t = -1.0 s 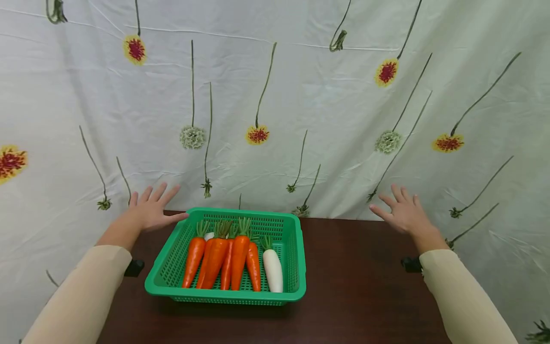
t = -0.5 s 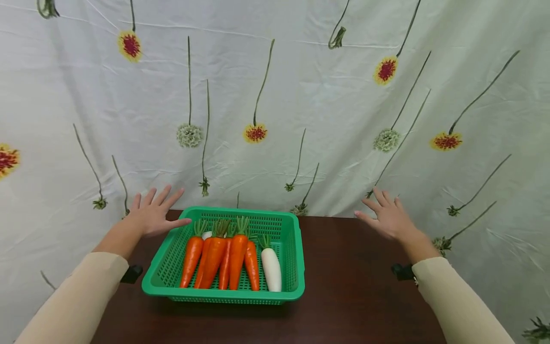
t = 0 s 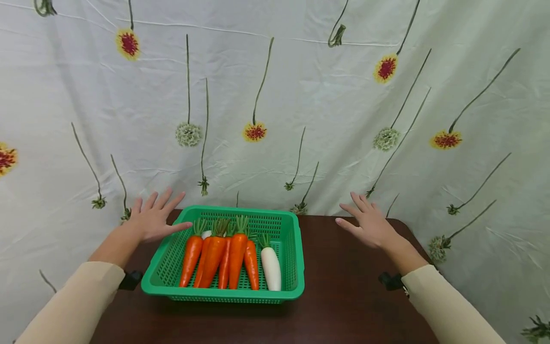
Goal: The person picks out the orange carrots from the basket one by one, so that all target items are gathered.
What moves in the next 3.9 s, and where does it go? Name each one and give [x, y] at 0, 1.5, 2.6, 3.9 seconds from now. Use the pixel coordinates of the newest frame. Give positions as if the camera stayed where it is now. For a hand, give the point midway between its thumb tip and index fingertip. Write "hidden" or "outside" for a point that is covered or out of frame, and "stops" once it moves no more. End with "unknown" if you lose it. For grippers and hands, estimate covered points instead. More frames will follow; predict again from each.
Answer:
left hand: [178, 208] [166, 231] [157, 236] [158, 238]
right hand: [328, 212] [265, 242] [239, 227] [227, 237]

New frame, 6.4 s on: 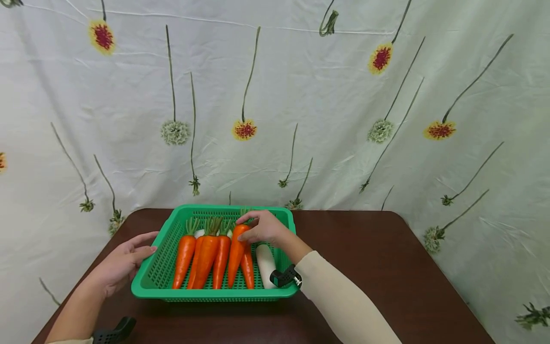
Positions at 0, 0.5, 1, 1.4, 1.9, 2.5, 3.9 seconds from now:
orange carrot: [237, 249] [238, 242] [245, 233] [250, 231] [253, 232] [258, 231] [270, 230]
right hand: [226, 232] [230, 222] [237, 215] [240, 212] [243, 212] [246, 210] [259, 210]

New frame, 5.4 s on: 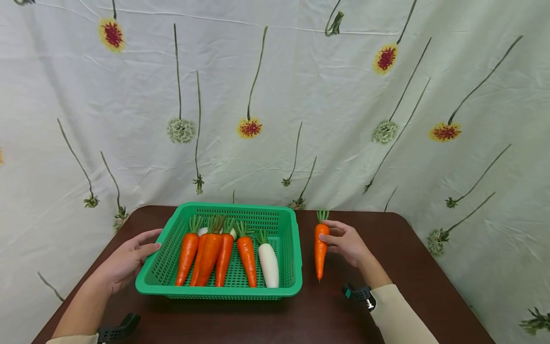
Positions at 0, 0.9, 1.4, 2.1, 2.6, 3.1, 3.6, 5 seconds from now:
orange carrot: [321, 247] [318, 259] [318, 261] [318, 261] [318, 260] [320, 261] [317, 260] [319, 256]
right hand: [309, 228] [305, 243] [307, 243] [308, 242] [311, 238] [309, 233] [305, 232] [295, 222]

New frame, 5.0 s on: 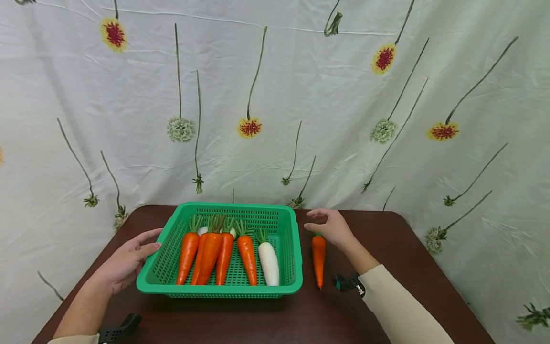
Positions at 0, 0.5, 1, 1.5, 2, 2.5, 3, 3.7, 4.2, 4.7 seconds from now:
orange carrot: [247, 257] [247, 257] [247, 257] [247, 257] [247, 257] [247, 257] [249, 257] [248, 257] [250, 248] [259, 238]
right hand: [295, 221] [273, 214] [252, 226] [240, 232] [233, 239] [230, 242] [229, 245] [229, 244] [233, 232] [241, 220]

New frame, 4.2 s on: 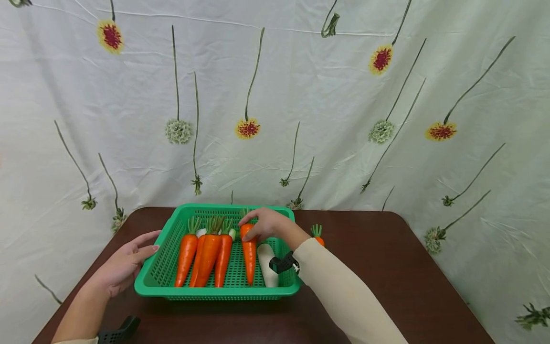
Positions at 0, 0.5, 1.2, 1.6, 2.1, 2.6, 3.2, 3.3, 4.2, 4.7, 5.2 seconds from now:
orange carrot: [249, 249] [258, 240] [276, 229] [295, 227] [311, 230] [325, 231] [336, 236] [338, 237] [335, 256] stops
right hand: [231, 234] [239, 222] [260, 209] [281, 206] [297, 208] [312, 210] [323, 217] [325, 218] [320, 238] stops

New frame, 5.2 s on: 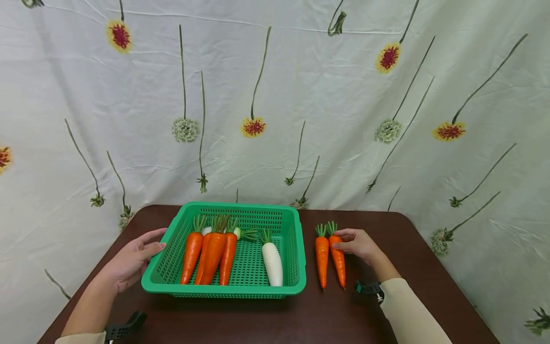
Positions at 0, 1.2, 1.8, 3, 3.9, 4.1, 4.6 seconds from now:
right hand: [321, 240] [321, 242] [311, 224] [253, 229] [221, 233] [217, 234] [210, 232]

